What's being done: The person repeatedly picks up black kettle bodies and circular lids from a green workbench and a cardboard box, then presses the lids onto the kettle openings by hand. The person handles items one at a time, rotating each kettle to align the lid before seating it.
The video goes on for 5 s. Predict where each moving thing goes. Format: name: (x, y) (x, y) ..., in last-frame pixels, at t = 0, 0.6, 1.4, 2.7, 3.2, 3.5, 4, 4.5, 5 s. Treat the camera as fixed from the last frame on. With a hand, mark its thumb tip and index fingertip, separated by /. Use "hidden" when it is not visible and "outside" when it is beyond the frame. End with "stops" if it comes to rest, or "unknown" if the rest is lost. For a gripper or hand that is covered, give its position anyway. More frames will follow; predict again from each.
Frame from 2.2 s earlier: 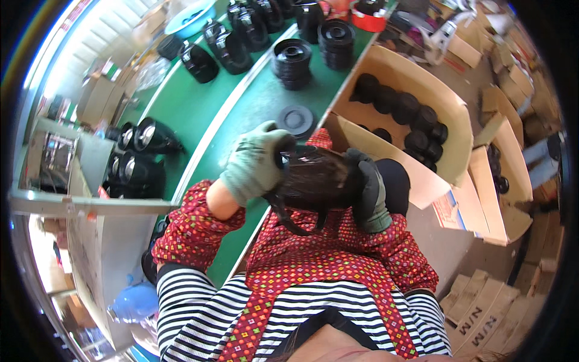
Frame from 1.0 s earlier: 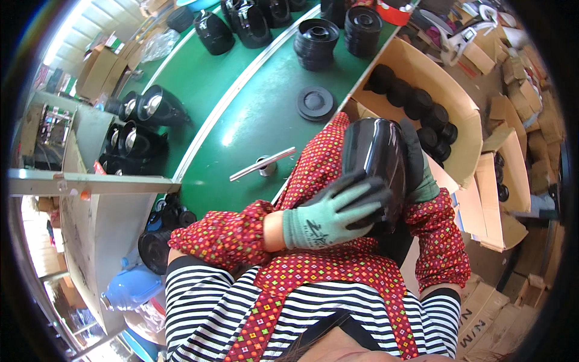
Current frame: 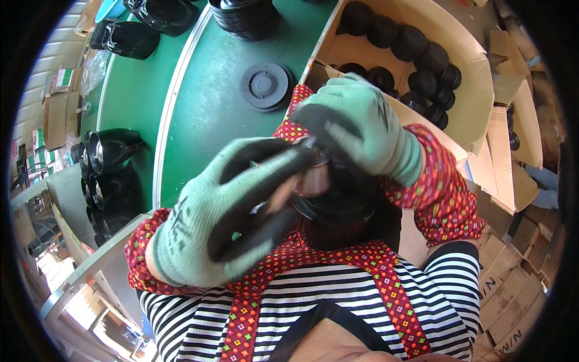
glossy black kettle body: (337, 206) (321, 179) (336, 219) (328, 228) (337, 216) (347, 221) (314, 190) (345, 208) (345, 200)
metal T-handle socket wrench: (306, 176) (319, 180) (329, 184) (222, 166) (343, 180) (355, 188) (342, 163) (346, 166) (341, 159)
left hand: (272, 205)/(295, 139) (388, 247)/(417, 204) (312, 164)/(317, 98) (208, 174)/(208, 170) (299, 221)/(337, 143) (320, 235)/(343, 215) (366, 278)/(386, 241) (295, 249)/(303, 242) (334, 185)/(332, 112)
right hand: (313, 138)/(301, 113) (346, 153)/(339, 128) (325, 158)/(329, 139) (364, 174)/(357, 134) (332, 113)/(323, 82) (335, 135)/(327, 119) (334, 155)/(330, 153) (345, 178)/(350, 150) (336, 185)/(331, 146)

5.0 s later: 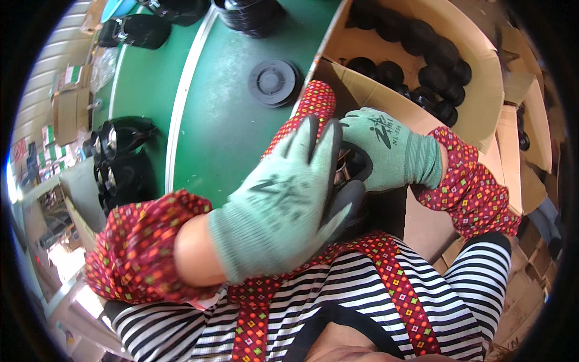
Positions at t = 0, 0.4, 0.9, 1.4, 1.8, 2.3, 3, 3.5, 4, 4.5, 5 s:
glossy black kettle body: (348, 201) (340, 220) (337, 209) (340, 206) (262, 130) (162, 39) stops
metal T-handle socket wrench: (342, 165) (336, 166) (344, 161) (237, 146) (229, 163) stops
glossy black kettle body: (127, 136) (127, 136) (127, 136) (127, 136) (127, 136) (127, 136) (125, 136) (181, 138) (296, 224) (252, 200) (256, 183)
round black plastic lid: (274, 82) (274, 82) (274, 82) (274, 82) (274, 82) (274, 82) (274, 82) (274, 82) (274, 82) (270, 87) (275, 139)
left hand: (334, 190)/(333, 121) (321, 195)/(328, 157) (311, 173)/(340, 140) (233, 163)/(225, 143) (266, 211)/(231, 165) (157, 46)/(159, 49) (138, 138)/(119, 141) (207, 174)/(187, 168) (255, 205)/(274, 181) (234, 177)/(256, 161) (233, 170)/(256, 151)
right hand: (340, 186)/(336, 148) (329, 198)/(338, 157) (323, 185)/(350, 148) (343, 202)/(349, 160) (322, 55)/(284, 68) (274, 125)/(270, 103) (274, 125)/(265, 103) (186, 138)/(207, 103) (338, 268)/(286, 180) (266, 111)/(253, 71) (274, 173)/(261, 97)

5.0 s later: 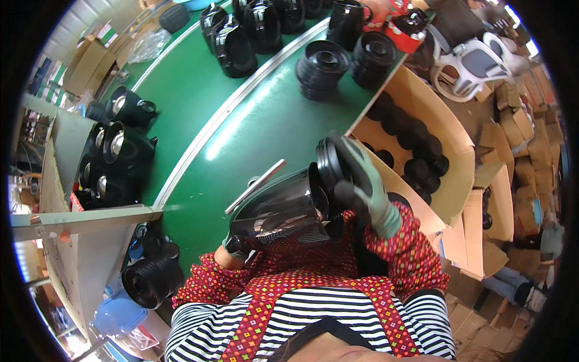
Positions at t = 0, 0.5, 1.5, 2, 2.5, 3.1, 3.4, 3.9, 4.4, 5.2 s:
glossy black kettle body: (282, 210) (324, 228) (332, 210) (341, 224) (352, 226) (334, 237) (341, 216) (333, 224) (346, 222) (368, 243)
round black plastic lid: (335, 170) (391, 233) (393, 197) (396, 220) (395, 236) (399, 252) (390, 226) hidden hidden (381, 200)
left hand: (266, 191)/(291, 182) (297, 208)/(313, 192) (315, 191)/(306, 160) (299, 195)/(302, 167) (325, 204)/(329, 178) (326, 226)/(337, 200) (303, 175)/(319, 170) (324, 209)/(353, 160) (316, 254)/(344, 226) (275, 227)/(273, 190)
right hand: (333, 193)/(336, 137) (389, 263)/(390, 192) (379, 204)/(389, 160) (385, 231)/(399, 183) (407, 207)/(383, 184) (371, 283)/(402, 223) (399, 208)/(388, 185) (335, 251)/(351, 206) (349, 257)/(346, 232) (382, 202)/(384, 198)

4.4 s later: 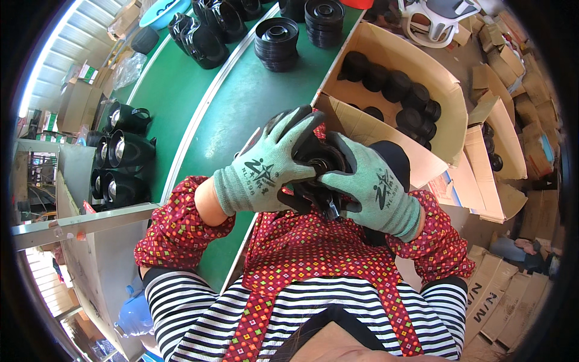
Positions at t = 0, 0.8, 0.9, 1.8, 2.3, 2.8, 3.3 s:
metal T-handle socket wrench: (243, 159) (243, 159) (245, 154) (350, 123) (356, 126) (346, 142) (337, 156)
glossy black kettle body: (318, 167) (359, 193) (346, 199) (362, 137) (341, 140) (352, 138) (365, 136)
round black plastic lid: hidden (363, 147) (348, 162) (357, 171) (325, 166) (333, 169) (341, 174)
left hand: (298, 207)/(318, 172) (266, 196)/(255, 160) (245, 179)/(225, 143) (332, 114)/(342, 84) (391, 179)/(406, 156) (385, 138)/(376, 90) (330, 134)/(323, 121)
right hand: (334, 205)/(320, 177) (362, 146)/(365, 144) (336, 164)/(349, 158) (340, 125)/(335, 124) (346, 145)/(339, 132) (339, 143)/(331, 130) (336, 147)/(339, 134)

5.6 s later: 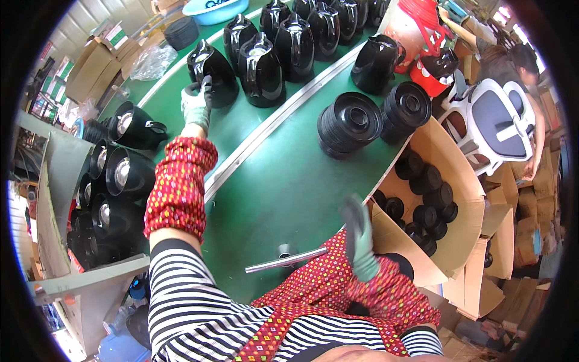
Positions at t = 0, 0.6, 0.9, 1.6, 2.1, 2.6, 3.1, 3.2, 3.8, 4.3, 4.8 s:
stack of round black lids: (425, 180) (425, 180) (425, 180) (425, 180) (432, 163) (421, 174) (433, 147) (435, 144) (405, 142) (411, 142) (412, 138)
stack of round black lids: (409, 165) (409, 165) (409, 165) (409, 165) (409, 165) (409, 165) (409, 165) (409, 165) hidden hidden (409, 151)
left hand: (203, 80)/(191, 89) (357, 213)/(363, 203) (394, 218)/(401, 213) (401, 150)/(394, 133) (397, 177)/(403, 157) (396, 201)/(401, 175) (392, 158)/(393, 133) (395, 153)/(396, 127) (401, 159)/(401, 133) (404, 159)/(403, 134) (405, 153)/(406, 126)
right hand: (344, 217)/(347, 196) (429, 186)/(418, 186) (415, 205)/(408, 208) (394, 175)/(391, 179) (391, 174)/(387, 175) (387, 183)/(381, 181) (396, 156)/(395, 161) (393, 157)/(387, 159) (376, 153)/(366, 155) (374, 154)/(374, 153) (387, 150)/(379, 146)

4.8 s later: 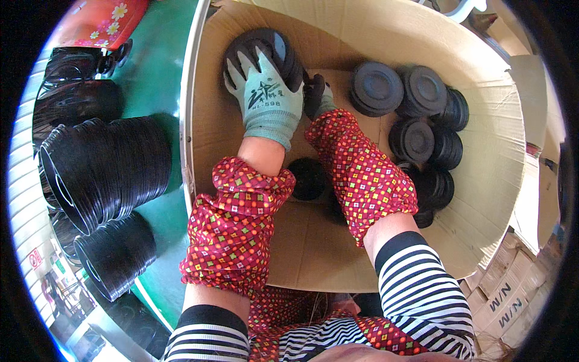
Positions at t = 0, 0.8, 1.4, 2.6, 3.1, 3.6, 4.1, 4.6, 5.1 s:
glossy black kettle body: (99, 280) (99, 280) (99, 280) (99, 280) (99, 280) (88, 273) outside outside (218, 355)
stack of round black lids: (262, 65) (349, 230) (150, 270) (124, 308) (143, 298) stops
stack of round black lids: (296, 80) (235, 190) (197, 281) (165, 321) stops
left hand: (302, 78)/(259, 40) outside (167, 352)/(127, 351) (119, 320)/(118, 296) (103, 258)/(91, 261) (90, 263)/(83, 258) outside outside/(229, 360) outside/(207, 350)
right hand: (303, 70)/(294, 69) (340, 112)/(297, 109) (198, 209)/(200, 193) (116, 307)/(113, 271) (141, 313)/(124, 290) (185, 351)/(156, 340) outside/(136, 351) outside (186, 311)/(147, 286)

